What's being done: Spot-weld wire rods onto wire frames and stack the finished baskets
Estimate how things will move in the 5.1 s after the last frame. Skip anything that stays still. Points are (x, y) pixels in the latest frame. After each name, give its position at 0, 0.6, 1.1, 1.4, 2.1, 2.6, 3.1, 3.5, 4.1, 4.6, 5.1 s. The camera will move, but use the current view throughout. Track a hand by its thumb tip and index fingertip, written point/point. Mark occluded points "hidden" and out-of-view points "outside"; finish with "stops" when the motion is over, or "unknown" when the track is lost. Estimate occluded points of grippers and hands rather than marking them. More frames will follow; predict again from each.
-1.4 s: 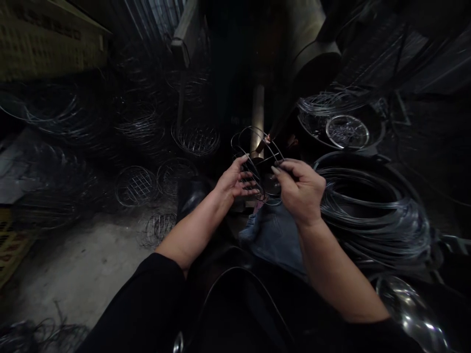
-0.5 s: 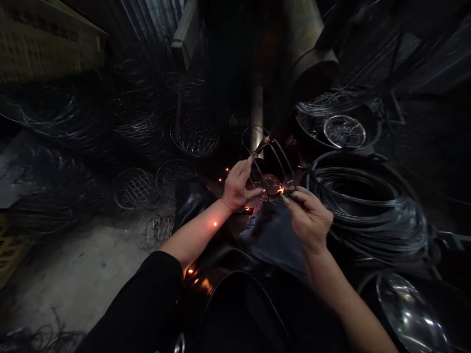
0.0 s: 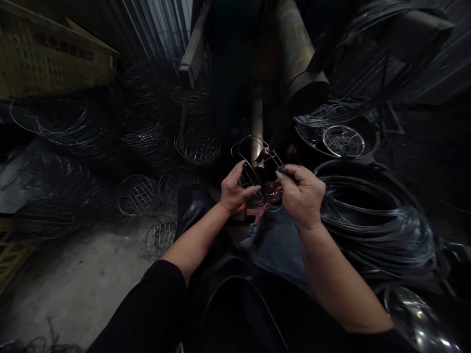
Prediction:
round wire basket: (258, 172) (264, 171) (256, 170) (258, 169) (266, 174) (267, 175) (260, 176) (258, 173) (262, 172) (262, 170) (262, 175)
left hand: (262, 187)/(249, 162) (264, 186)/(251, 160) (256, 175)/(244, 158) (257, 173)/(245, 155) (261, 179)/(252, 162) (265, 181)/(255, 166) (253, 177)/(247, 174) (252, 171)/(248, 173) (253, 170)/(251, 173) stops
right hand: (280, 174)/(277, 174) (286, 193)/(290, 190) (275, 173)/(270, 174) (272, 172)/(272, 171) (294, 207)/(295, 200) (294, 211)/(288, 208) (286, 204)/(285, 201) (282, 192)/(281, 190) (282, 194)/(285, 189) (281, 200)/(287, 192) (277, 207)/(291, 193)

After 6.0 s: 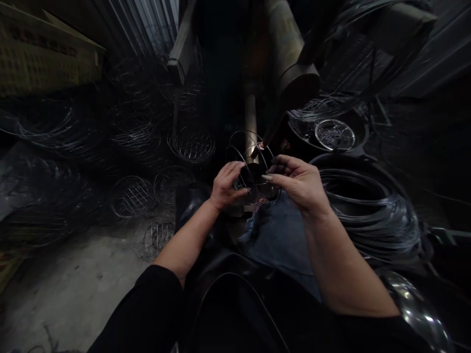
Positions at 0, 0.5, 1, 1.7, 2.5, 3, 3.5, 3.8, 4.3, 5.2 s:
left hand: (252, 192)/(246, 165) (250, 187)/(245, 163) (249, 188)/(244, 163) (251, 186)/(248, 166) (252, 184)/(248, 166) (254, 185)/(249, 165) (256, 188)/(252, 168) (256, 187)/(245, 162) (254, 182)/(244, 157) (251, 180)/(241, 154)
right hand: (263, 177)/(270, 163) (267, 178)/(271, 165) (266, 179)/(268, 170) (270, 186)/(273, 170) (263, 162)/(265, 169) (265, 159)/(262, 162) (272, 182)/(278, 169) (275, 186)/(277, 177) (270, 180)/(272, 176) (268, 176)/(272, 171)

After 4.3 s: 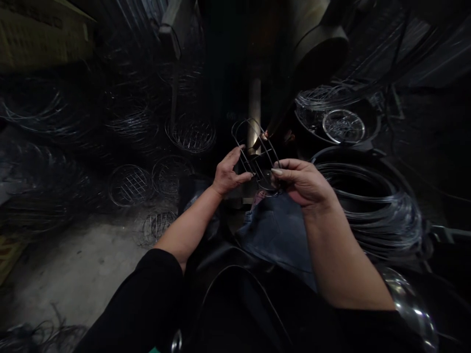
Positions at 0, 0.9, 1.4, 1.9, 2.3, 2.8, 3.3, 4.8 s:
round wire basket: (256, 158) (255, 158) (257, 155) (259, 163) (252, 158) (251, 160) (259, 164) (437, 302)
left hand: (254, 174)/(245, 147) (252, 172)/(242, 144) (253, 169)/(243, 142) (254, 174)/(242, 147) (249, 163)/(238, 149) (251, 163)/(240, 154) (254, 168)/(245, 163) outside
right hand: (272, 173)/(274, 169) (270, 169)/(274, 163) (270, 160)/(276, 153) (277, 167)/(282, 153) (274, 159)/(277, 154) (271, 149)/(273, 143) (280, 187)/(288, 174) (450, 268)/outside

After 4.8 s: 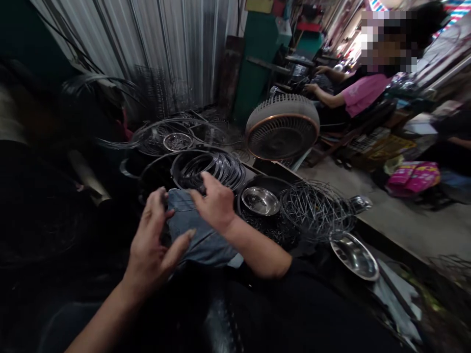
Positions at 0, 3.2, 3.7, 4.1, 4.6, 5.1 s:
round wire basket: (57, 315) (57, 315) (68, 305) outside (129, 259) (146, 256)
left hand: (194, 238)/(176, 196) outside outside outside (31, 302)/(27, 282) (100, 283)/(88, 255)

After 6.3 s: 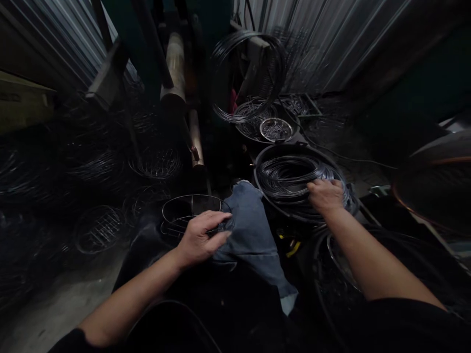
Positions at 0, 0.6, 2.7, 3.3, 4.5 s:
round wire basket: (192, 216) (201, 217) (195, 222) (186, 212) (196, 176)
thin wire ring: hidden hidden (277, 194) (186, 204) (194, 167)
left hand: (228, 232)/(232, 216) (260, 236)/(261, 223) (217, 235)/(225, 208) (174, 216)/(172, 185) (177, 183)/(175, 171)
right hand: (315, 190)/(311, 193) (291, 179)/(288, 182) (278, 184)/(277, 172) (181, 186)/(180, 184) (214, 166)/(217, 165)

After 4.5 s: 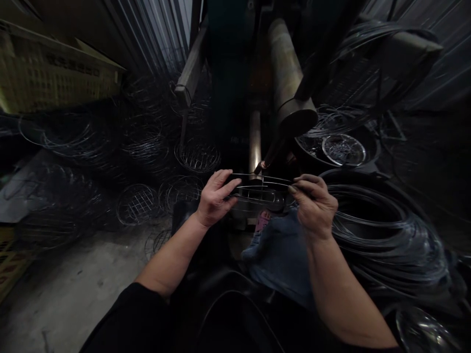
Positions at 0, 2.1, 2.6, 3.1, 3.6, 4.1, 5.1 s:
round wire basket: (261, 192) (255, 179) (259, 190) (258, 185) (262, 188) (255, 182) (256, 188)
thin wire ring: (262, 181) (255, 175) (261, 187) (259, 183) (264, 186) (256, 180) (259, 186)
right hand: (289, 188)/(294, 187) (295, 188)/(298, 186) (283, 215)/(285, 211) (279, 197)/(280, 196) (283, 213)/(284, 211) (275, 186)/(270, 189) (281, 195)/(274, 195)

